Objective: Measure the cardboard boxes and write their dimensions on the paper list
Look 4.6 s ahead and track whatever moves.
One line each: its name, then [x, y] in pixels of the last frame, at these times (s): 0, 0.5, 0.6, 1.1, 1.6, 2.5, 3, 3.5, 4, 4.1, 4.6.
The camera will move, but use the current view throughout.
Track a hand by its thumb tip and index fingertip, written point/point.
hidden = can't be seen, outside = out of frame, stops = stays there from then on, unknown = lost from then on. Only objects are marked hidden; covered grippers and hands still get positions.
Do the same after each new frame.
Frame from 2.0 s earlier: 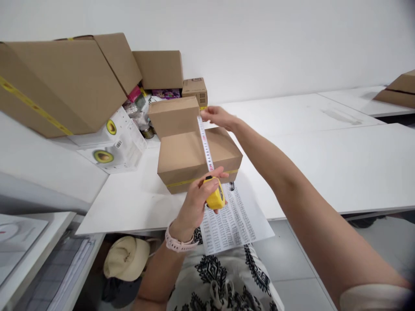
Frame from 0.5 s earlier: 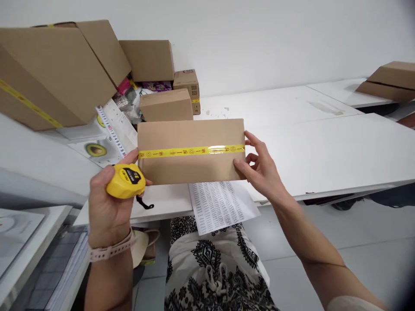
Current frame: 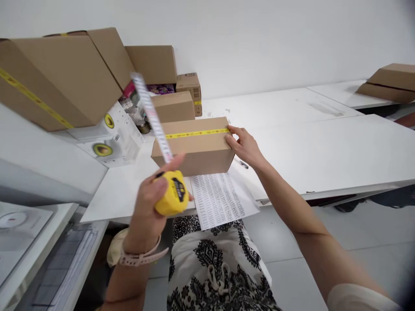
cardboard box with yellow tape: [194, 147] [193, 145] [193, 145] [193, 145] [193, 145] [193, 145] [193, 145] [193, 145] [182, 135] [180, 133] [179, 131]
yellow tape measure: [171, 194] [202, 171] [202, 170] [204, 177] [204, 175] [206, 178] [213, 201] [220, 186] [205, 160] [204, 158] [200, 160]
pen with black cap: [242, 163] [242, 163] [242, 163] [242, 163] [242, 163] [242, 163] [242, 163] [242, 163] [234, 148] [234, 146] [243, 135]
printed paper list: [223, 199] [223, 199] [223, 199] [223, 199] [223, 199] [223, 199] [223, 199] [223, 199] [223, 188] stops
left hand: [166, 172]/[183, 161] [204, 149]/[215, 156] [203, 148]/[215, 155] [205, 156]/[217, 161] [204, 156]/[218, 160] [209, 159]/[221, 161] [220, 216]/[211, 174] [223, 196]/[226, 177] [208, 164]/[207, 153] [206, 162]/[205, 153] [225, 171]/[225, 163]
right hand: [228, 136]/[226, 127] [208, 111]/[203, 112] [203, 111]/[199, 114] [198, 115]/[204, 124] [201, 118]/[201, 125] [200, 118]/[200, 121] [242, 161]/[243, 155] [237, 165]/[235, 163] [233, 162]/[232, 158] [232, 155]/[234, 154] [242, 141]/[239, 139]

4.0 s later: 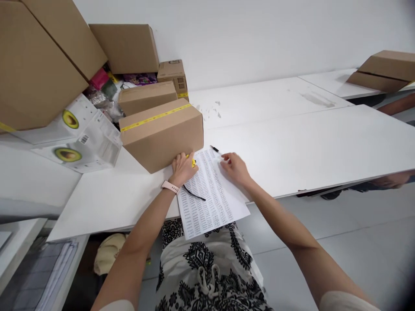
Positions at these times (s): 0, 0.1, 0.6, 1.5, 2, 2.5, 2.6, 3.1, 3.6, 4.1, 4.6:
pen with black cap: [218, 152] [218, 149] [227, 137] [191, 150] [215, 127] [208, 127] [208, 128] [212, 129] stops
left hand: [195, 165]/[194, 152] [193, 163]/[193, 152] [214, 171]/[214, 162] [213, 166]/[213, 158] stops
right hand: [222, 161]/[222, 157] [221, 154]/[223, 152] [231, 138]/[228, 136] [209, 172]/[216, 170] [239, 135]/[229, 128] [224, 128]/[215, 137] [217, 135]/[215, 140] [212, 150]/[217, 150] [214, 152]/[218, 153] stops

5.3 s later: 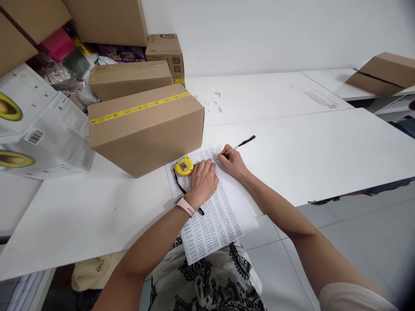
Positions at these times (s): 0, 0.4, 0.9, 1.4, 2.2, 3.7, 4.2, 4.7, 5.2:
pen with black cap: [236, 147] [236, 146] [237, 147] [237, 146] [237, 146] [237, 147] [237, 147] [223, 164] [223, 164]
right hand: [218, 156]/[223, 157] [218, 156]/[222, 157] [219, 156]/[224, 157] [219, 156]/[223, 157] [219, 156]/[224, 157] [220, 156]/[224, 157] [220, 155]/[225, 157] [233, 150]/[223, 144] [235, 147]/[229, 140]

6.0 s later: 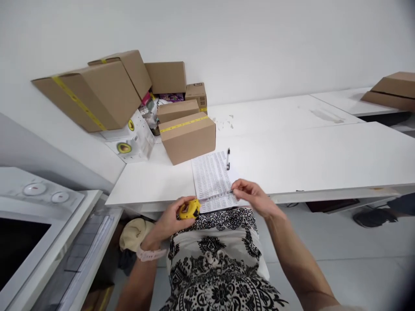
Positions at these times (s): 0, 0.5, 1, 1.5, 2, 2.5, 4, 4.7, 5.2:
cardboard box with yellow tape: [188, 137] [188, 137] [187, 133] [195, 157] stops
yellow tape measure: [190, 209] [160, 162] [162, 154] [149, 158] [150, 160] [151, 159] [217, 196] [219, 182] [219, 182]
left hand: [193, 217]/[195, 197] [166, 167]/[165, 157] [167, 157]/[167, 153] [155, 154]/[157, 161] [157, 154]/[158, 163] [157, 154]/[159, 163] [224, 184]/[222, 184] [222, 169]/[219, 168] [223, 169]/[218, 168]
right hand: [232, 190]/[232, 192] [221, 135]/[222, 135] [214, 130]/[215, 133] [223, 141]/[225, 144] [222, 144]/[224, 144] [222, 144]/[225, 144] [202, 134]/[204, 136] stops

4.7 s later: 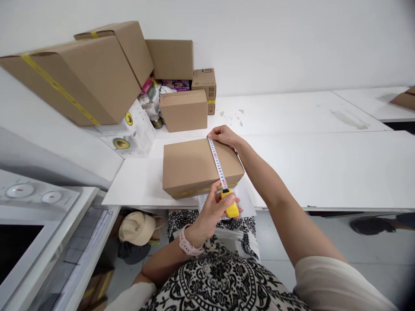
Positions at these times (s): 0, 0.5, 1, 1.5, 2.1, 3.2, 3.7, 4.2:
yellow tape measure: [230, 205] [230, 205] [231, 203] [160, 216] [138, 179] [222, 221] [217, 223] [217, 223]
left hand: [237, 192]/[228, 182] [237, 192]/[228, 182] [236, 191]/[229, 184] [164, 214]/[158, 197] [129, 176]/[133, 166] [225, 205]/[223, 206] [220, 208]/[219, 207] [220, 209]/[218, 207]
right hand: [207, 140]/[212, 138] [208, 140]/[213, 139] [207, 141]/[212, 140] [251, 151]/[247, 148] [237, 161]/[237, 148] [208, 143]/[211, 147] [208, 145]/[207, 146] [207, 145]/[207, 147]

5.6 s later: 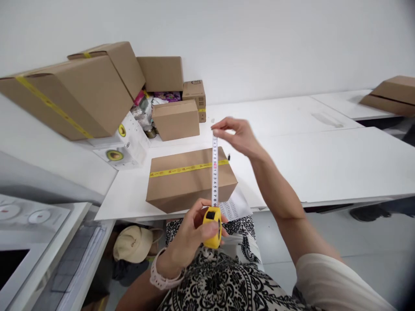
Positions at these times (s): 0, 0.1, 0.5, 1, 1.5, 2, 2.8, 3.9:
cardboard box with yellow tape: [191, 179] [191, 179] [191, 179] [191, 179] [174, 156] [176, 141] stops
yellow tape measure: [212, 227] [218, 226] [145, 224] [147, 212] [139, 183] [175, 187] [198, 188] [192, 169]
pen with black cap: [229, 157] [229, 157] [229, 157] [229, 157] [229, 157] [229, 157] [232, 164] [247, 158]
left hand: [222, 218]/[218, 208] [228, 226]/[224, 210] [152, 228]/[145, 208] [152, 214]/[143, 200] [143, 183]/[134, 172] [177, 186]/[174, 177] [205, 192]/[195, 169] [226, 174]/[228, 168]
right hand: [214, 130]/[214, 131] [257, 105]/[252, 105] [256, 183]/[251, 178] [325, 154]/[347, 131] [209, 166]/[212, 142] [205, 132]/[208, 125] [229, 163]/[230, 166] [229, 154]/[230, 160]

